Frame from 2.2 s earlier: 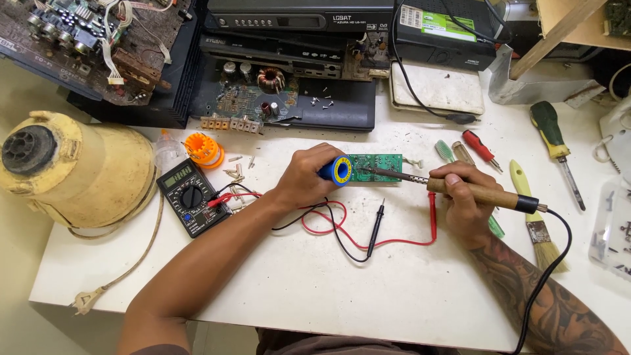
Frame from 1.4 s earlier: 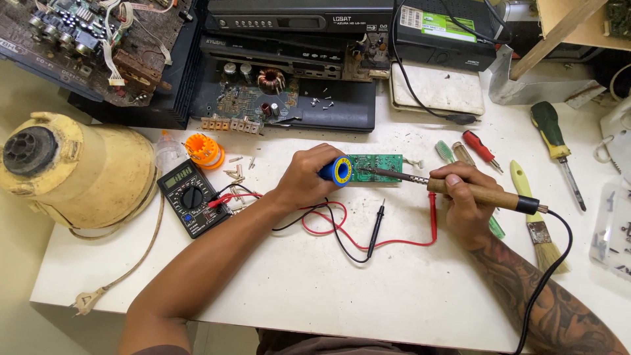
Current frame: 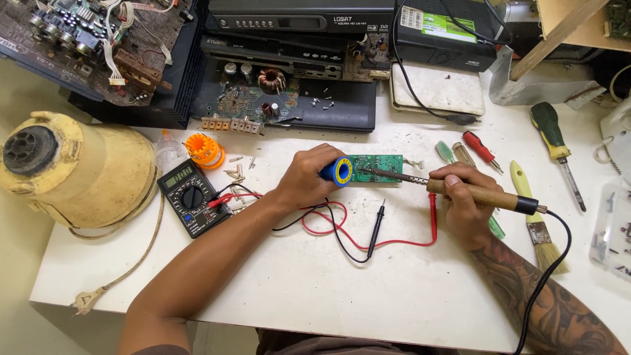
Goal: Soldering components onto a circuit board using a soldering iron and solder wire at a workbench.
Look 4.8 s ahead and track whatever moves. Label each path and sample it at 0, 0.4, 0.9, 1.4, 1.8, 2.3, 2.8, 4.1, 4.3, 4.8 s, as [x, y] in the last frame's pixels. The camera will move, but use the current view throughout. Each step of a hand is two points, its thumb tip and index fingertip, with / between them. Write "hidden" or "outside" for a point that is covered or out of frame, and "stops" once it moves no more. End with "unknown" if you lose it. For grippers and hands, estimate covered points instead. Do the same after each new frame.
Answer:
wooden-handled soldering iron: [451, 188] [451, 189] [452, 188] [451, 189] [451, 188] [451, 188] [451, 189] [431, 167] stops
blue and yellow solder spool: [340, 171] [340, 171] [340, 171] [340, 173] [341, 174] [341, 175] [341, 174] [326, 157] stops
left hand: [348, 181]/[347, 163] [348, 182]/[347, 163] [347, 181]/[347, 163] [347, 180]/[347, 164] [346, 181]/[348, 164] [346, 182]/[349, 163] [347, 183]/[350, 164] [341, 167]/[334, 150] [343, 168]/[336, 153] [344, 167]/[338, 156]
right hand: [454, 179]/[438, 175] [455, 180]/[438, 175] [454, 179]/[438, 175] [454, 180]/[438, 176] [452, 181]/[437, 177] [452, 181]/[437, 177] [453, 180]/[438, 176] [407, 181]/[412, 168] [402, 182]/[406, 171] [406, 182]/[411, 172]

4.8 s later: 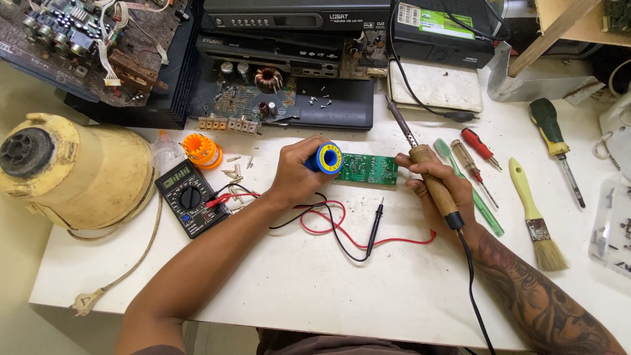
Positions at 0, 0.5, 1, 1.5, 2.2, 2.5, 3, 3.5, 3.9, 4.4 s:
wooden-handled soldering iron: [427, 169] [452, 175] [453, 181] stops
blue and yellow solder spool: [327, 159] [332, 167] [334, 169] [335, 169] [339, 173] stops
left hand: [342, 166]/[336, 155] [346, 176]/[340, 158] [346, 176]/[343, 162] [346, 178]/[344, 161] [344, 175]/[348, 163] stops
right hand: [404, 180]/[409, 170] [459, 186]/[450, 158] [460, 173]/[450, 171] stops

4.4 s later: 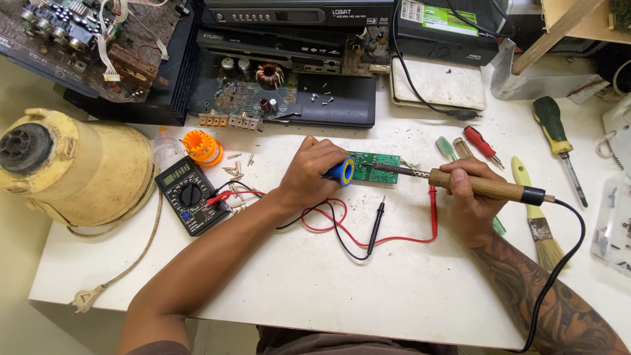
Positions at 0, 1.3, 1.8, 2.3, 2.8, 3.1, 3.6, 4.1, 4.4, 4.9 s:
wooden-handled soldering iron: [453, 180] [460, 183] [431, 196] [436, 188] [429, 190] [450, 184] [472, 168] [460, 171] stops
blue and yellow solder spool: [342, 171] [353, 191] [362, 202] [357, 205] [345, 202] [325, 173] [318, 162] [319, 164] stops
left hand: [345, 172]/[349, 164] [373, 203]/[373, 186] [379, 219]/[383, 198] [373, 215]/[379, 200] [368, 209]/[367, 202] [350, 178]/[345, 171] [336, 171]/[334, 160] [336, 173]/[333, 160] stops
right hand: [461, 170]/[447, 169] [442, 219]/[457, 188] [391, 225]/[418, 217] [397, 214]/[423, 206] [395, 215]/[415, 208] [429, 210]/[449, 172] [486, 162]/[468, 155] [469, 161]/[451, 160] [460, 163]/[446, 163] [462, 163]/[445, 163]

